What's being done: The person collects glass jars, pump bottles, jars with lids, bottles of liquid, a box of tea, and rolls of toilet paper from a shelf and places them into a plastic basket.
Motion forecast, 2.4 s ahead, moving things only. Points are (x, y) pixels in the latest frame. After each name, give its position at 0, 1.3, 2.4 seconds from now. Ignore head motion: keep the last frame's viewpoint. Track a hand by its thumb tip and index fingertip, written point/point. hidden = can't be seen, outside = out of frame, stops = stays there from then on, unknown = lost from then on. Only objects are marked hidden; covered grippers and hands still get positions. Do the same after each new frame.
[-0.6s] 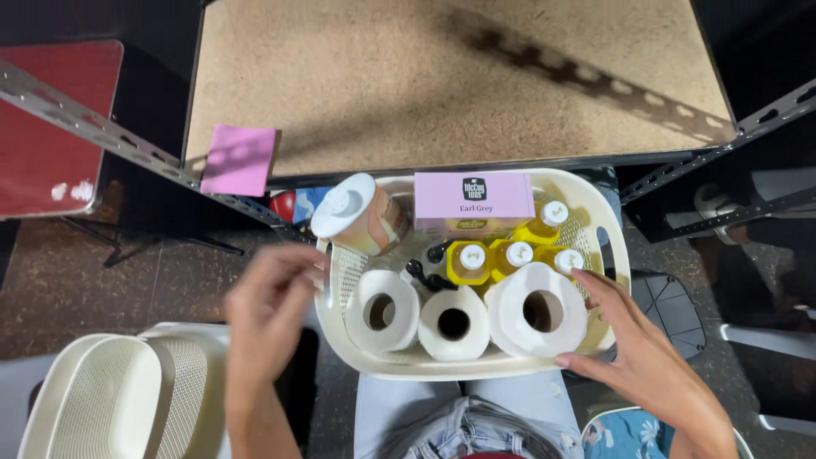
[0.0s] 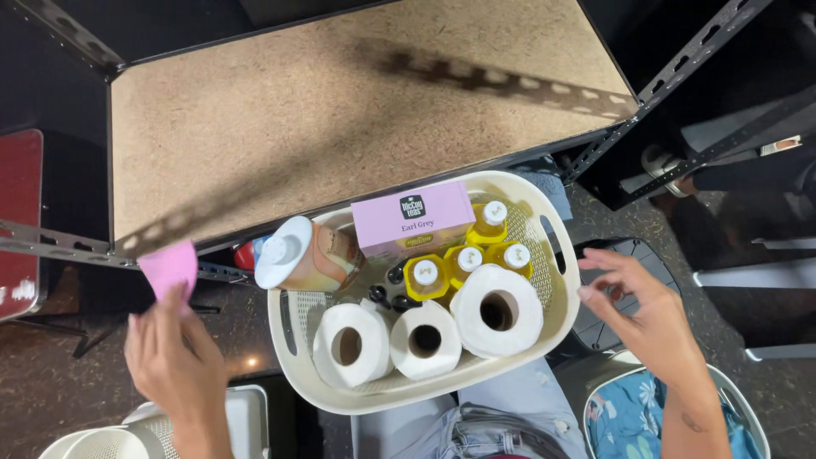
cream plastic basket with groceries: (423, 293) (457, 297) (609, 330)
pink sticky note pad: (170, 272) hidden (406, 335)
left hand: (180, 307)/(178, 284) (312, 297)/(326, 331) (487, 245)/(484, 272)
right hand: (584, 295)/(582, 257) (601, 248)/(586, 285) (768, 386)/(729, 384)

